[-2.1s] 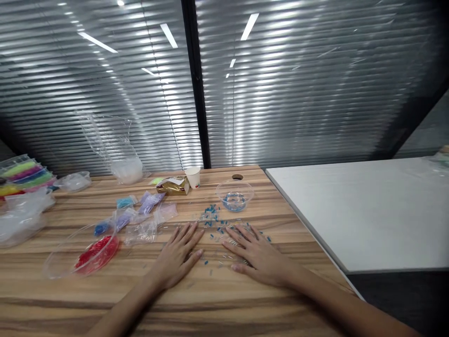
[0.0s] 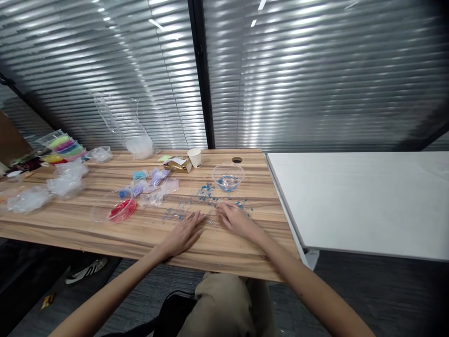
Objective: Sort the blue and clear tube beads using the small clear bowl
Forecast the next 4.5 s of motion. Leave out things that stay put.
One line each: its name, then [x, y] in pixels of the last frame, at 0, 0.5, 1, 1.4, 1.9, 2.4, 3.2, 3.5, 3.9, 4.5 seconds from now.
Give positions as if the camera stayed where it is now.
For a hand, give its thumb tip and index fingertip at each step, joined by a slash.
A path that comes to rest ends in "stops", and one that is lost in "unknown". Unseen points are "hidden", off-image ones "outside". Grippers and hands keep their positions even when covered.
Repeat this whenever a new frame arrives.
pile of blue and clear tube beads: [210, 210] [203, 211] [199, 214] [201, 210] [203, 210] [206, 210] stops
left hand: [200, 233]/[206, 216] [176, 235]/[172, 214] [178, 236]/[178, 217] [175, 224]/[179, 216] [177, 216]/[179, 217] [181, 218]/[183, 219] [175, 223]/[182, 222] [175, 223]/[180, 225] [170, 224]/[175, 226] [197, 296]/[197, 292]
right hand: [223, 215]/[216, 210] [223, 214]/[217, 210] [200, 229]/[197, 228] [192, 230]/[193, 229] [186, 230]/[185, 231] [188, 233]/[187, 227] [189, 226]/[189, 228] [191, 225]/[191, 227] [206, 226]/[203, 230] [199, 302]/[197, 307]

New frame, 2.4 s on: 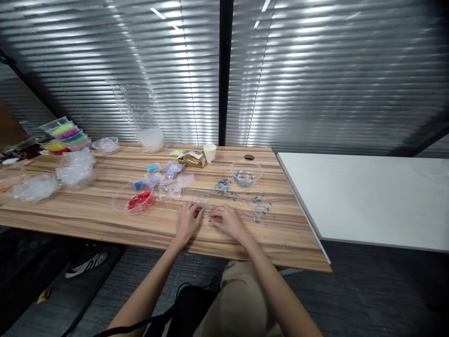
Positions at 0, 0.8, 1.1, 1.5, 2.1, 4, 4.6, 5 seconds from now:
left hand: [202, 209]/[203, 211] [196, 214]/[202, 213] [196, 214]/[200, 216] [195, 213]/[200, 216] [243, 276]/[239, 274] [216, 182]/[216, 179] stops
right hand: [210, 224]/[209, 218] [211, 217]/[210, 219] [212, 216]/[211, 218] [237, 215]/[233, 219] [245, 282]/[241, 287] [230, 194]/[227, 197] [224, 194]/[222, 196] [223, 193]/[219, 192]

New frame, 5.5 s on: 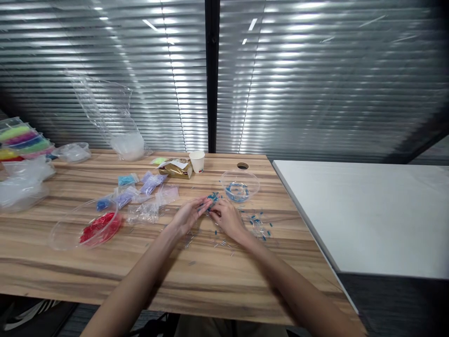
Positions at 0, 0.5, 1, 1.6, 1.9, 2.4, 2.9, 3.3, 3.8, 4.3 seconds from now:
left hand: [203, 201]/[206, 198] [203, 200]/[206, 198] [211, 205]/[216, 204] [209, 205]/[215, 203] [210, 206]/[215, 204] stops

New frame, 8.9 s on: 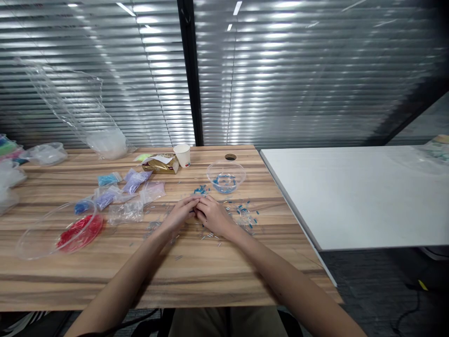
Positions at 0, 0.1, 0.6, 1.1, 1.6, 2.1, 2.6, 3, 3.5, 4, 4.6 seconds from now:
left hand: [202, 201]/[205, 199] [202, 201]/[206, 199] [201, 201]/[204, 198] [203, 201]/[205, 201] [203, 202]/[207, 200] [202, 200]/[203, 201] [201, 201]/[204, 201] [201, 205]/[204, 198] [202, 208]/[202, 197] stops

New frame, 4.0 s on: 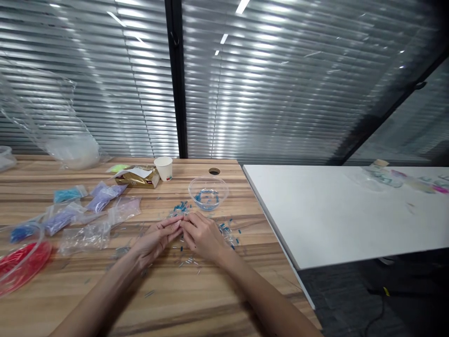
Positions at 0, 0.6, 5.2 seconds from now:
left hand: [180, 229]/[182, 217] [182, 232]/[184, 219] [177, 214]/[177, 212]
right hand: [185, 230]/[180, 230] [185, 232]/[180, 232] [267, 284]/[257, 271]

